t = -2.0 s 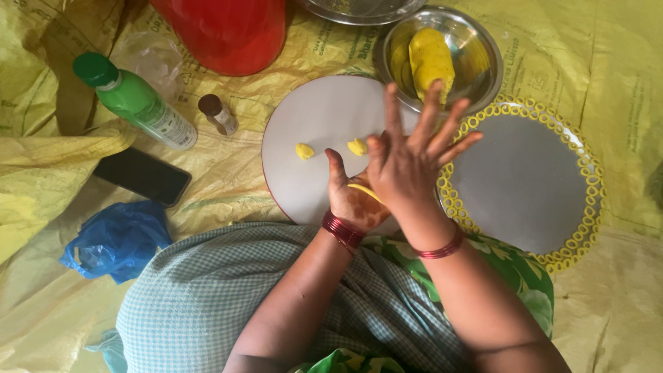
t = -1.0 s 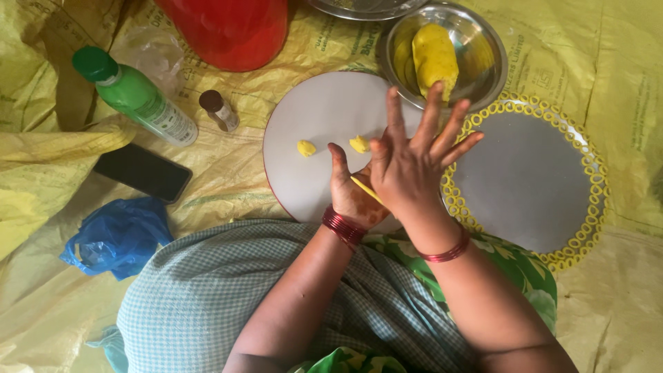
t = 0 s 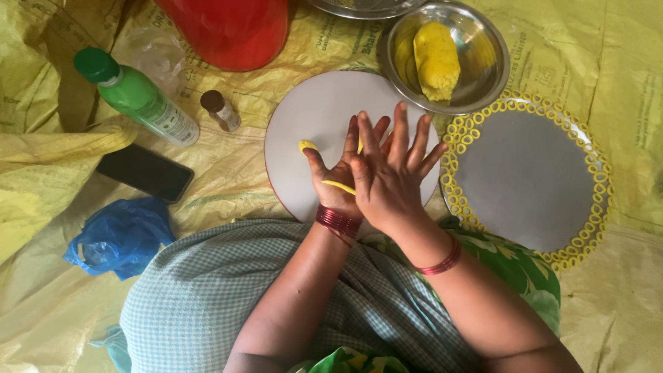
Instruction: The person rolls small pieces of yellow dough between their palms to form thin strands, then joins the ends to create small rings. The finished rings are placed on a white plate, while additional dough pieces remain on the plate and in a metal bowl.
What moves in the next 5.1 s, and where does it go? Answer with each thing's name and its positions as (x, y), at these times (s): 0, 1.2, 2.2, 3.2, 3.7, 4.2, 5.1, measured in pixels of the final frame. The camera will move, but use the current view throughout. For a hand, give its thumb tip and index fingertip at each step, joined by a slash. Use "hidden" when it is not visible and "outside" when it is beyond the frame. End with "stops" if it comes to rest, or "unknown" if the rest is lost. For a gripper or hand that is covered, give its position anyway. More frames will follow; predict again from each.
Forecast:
yellow dough strand (ring piece): (344, 188) (375, 191) (376, 147) (369, 144) (359, 138) (372, 139) (384, 139)
left hand: (296, 146)/(363, 113) (318, 143)/(396, 126) (371, 149)/(379, 128) (376, 144)/(370, 132) (352, 138)/(357, 126) (357, 139)/(368, 129) (361, 133)/(371, 126)
right hand: (356, 157)/(364, 118) (398, 116)/(427, 78) (396, 143)/(382, 145) (380, 152)/(380, 143) (379, 153)/(378, 143) (386, 148)/(386, 139) (392, 142)/(395, 124)

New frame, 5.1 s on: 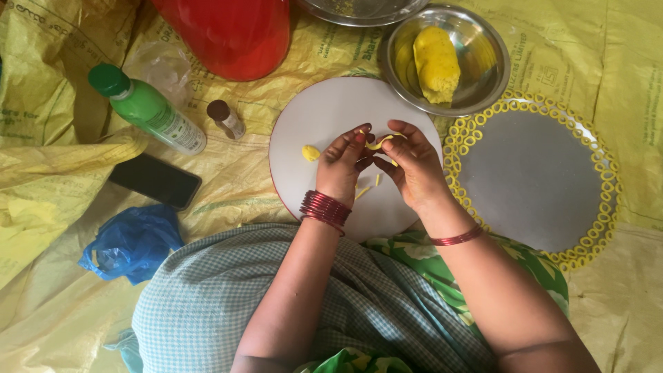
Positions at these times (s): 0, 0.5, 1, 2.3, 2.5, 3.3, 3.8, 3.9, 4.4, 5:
left hand: (359, 136)/(369, 129) (364, 140)/(369, 131) (375, 145)/(377, 133) (376, 150)/(376, 145) (371, 144)/(373, 140) (373, 147)/(376, 146) (365, 144)/(373, 143) (366, 144)/(373, 144) (371, 150)/(377, 153) (375, 145)/(377, 134)
right hand: (389, 144)/(392, 126) (393, 143)/(393, 137) (394, 143)/(390, 136) (389, 145)/(387, 129) (389, 145)/(388, 126) (390, 146)/(387, 125) (391, 145)/(384, 130) (389, 147)/(382, 134) (385, 152)/(382, 146) (390, 148)/(388, 129)

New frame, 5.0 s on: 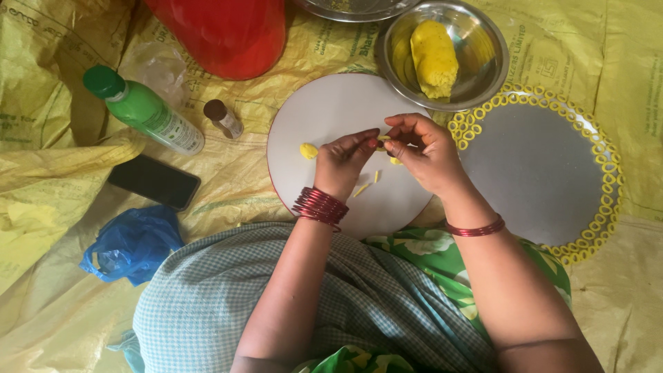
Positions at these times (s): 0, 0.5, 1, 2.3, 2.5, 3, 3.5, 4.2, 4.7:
yellow dough strand (ring piece): (382, 142) (382, 143) (382, 140) (384, 143) (386, 143) (382, 142) (384, 143) (412, 121) (422, 144)
left hand: (374, 142)/(376, 131) (375, 143)/(374, 138) (370, 143)/(374, 137) (372, 143)/(376, 141) (372, 143)/(381, 147) (377, 149)/(379, 149) (362, 137)/(378, 146) (339, 124)/(367, 133) (328, 128)/(357, 132)
right hand: (389, 145)/(387, 125) (386, 147)/(383, 122) (388, 143)/(382, 130) (393, 142)/(393, 115) (394, 142)/(394, 114) (394, 142)/(392, 114) (393, 143)/(393, 111) (422, 124)/(429, 95) (425, 143)/(435, 125)

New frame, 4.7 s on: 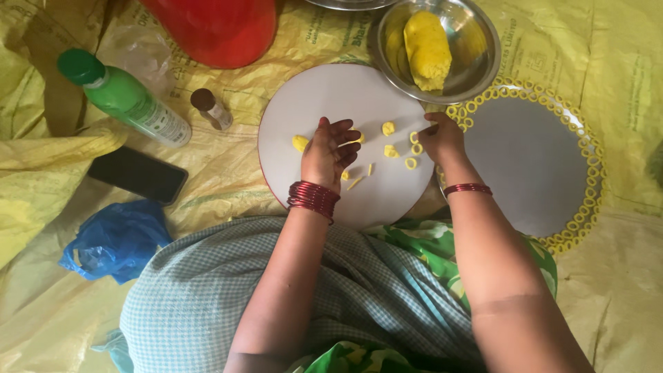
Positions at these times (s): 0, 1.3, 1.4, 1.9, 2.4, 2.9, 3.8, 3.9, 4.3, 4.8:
short yellow dough strand: (355, 182) hidden hidden (361, 147) (341, 168) (364, 182) hidden hidden hidden hidden
tiny yellow dough scrap: (370, 169) (372, 161) (374, 152) (368, 149) (344, 170) (367, 178) hidden hidden hidden hidden
left hand: (322, 121)/(351, 124) (360, 177)/(356, 177) (366, 161)/(363, 161) (361, 143)/(360, 144) (293, 129)/(355, 112) (297, 132)/(377, 105) (313, 135)/(373, 112) (320, 137)/(386, 118) (320, 136)/(378, 114) (320, 146)/(356, 112)
right hand: (418, 136)/(427, 118) (373, 161)/(373, 158) (374, 152)/(372, 148) (368, 152)/(367, 149) (350, 169)/(350, 165) (375, 130)/(383, 97) (348, 154)/(351, 114) (370, 135)/(379, 93) (350, 152)/(352, 111) (343, 157)/(344, 118)

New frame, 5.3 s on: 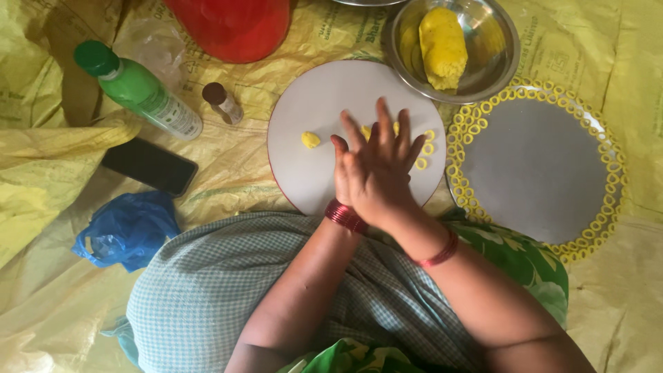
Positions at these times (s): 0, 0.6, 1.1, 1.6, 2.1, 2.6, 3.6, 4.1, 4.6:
short yellow dough strand: hidden hidden (341, 151) (334, 152) (336, 164) (341, 171) (344, 174) (339, 172) (343, 168)
left hand: (328, 147)/(356, 116) (323, 137)/(390, 117) (270, 132)/(332, 86) (278, 134)/(339, 93) (286, 133)/(350, 96) (279, 131)/(347, 88) (286, 131)/(356, 88) (290, 132)/(363, 88) (292, 132)/(363, 88)
right hand: (349, 155)/(349, 119) (361, 140)/(367, 103) (350, 194)/(340, 133) (342, 206)/(341, 148) (340, 215)/(344, 161) (352, 225)/(351, 167) (346, 231)/(345, 178) (331, 240)/(347, 170) (329, 231)/(359, 165)

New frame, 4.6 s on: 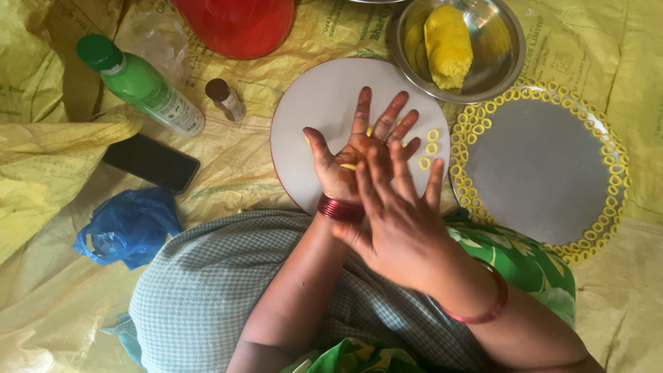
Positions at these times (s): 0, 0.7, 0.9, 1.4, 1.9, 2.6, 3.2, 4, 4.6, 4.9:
short yellow dough strand: (350, 167) (357, 175) (360, 164) (359, 160) (352, 180) (350, 175) (344, 158) (345, 169) (352, 157) (352, 174)
left hand: (299, 130)/(371, 86) (300, 129)/(374, 88) (313, 133)/(386, 98) (311, 132)/(384, 98) (296, 127)/(367, 89) (293, 127)/(363, 84) (293, 129)/(364, 86) (290, 129)/(358, 82) (293, 130)/(370, 85) (294, 129)/(369, 85)
right hand: (336, 230)/(366, 163) (350, 248)/(371, 175) (342, 222)/(369, 154) (340, 204)/(368, 139) (363, 227)/(392, 153) (336, 239)/(351, 176) (341, 215)/(355, 153) (340, 242)/(350, 175) (352, 219)/(364, 152) (358, 240)/(355, 186)

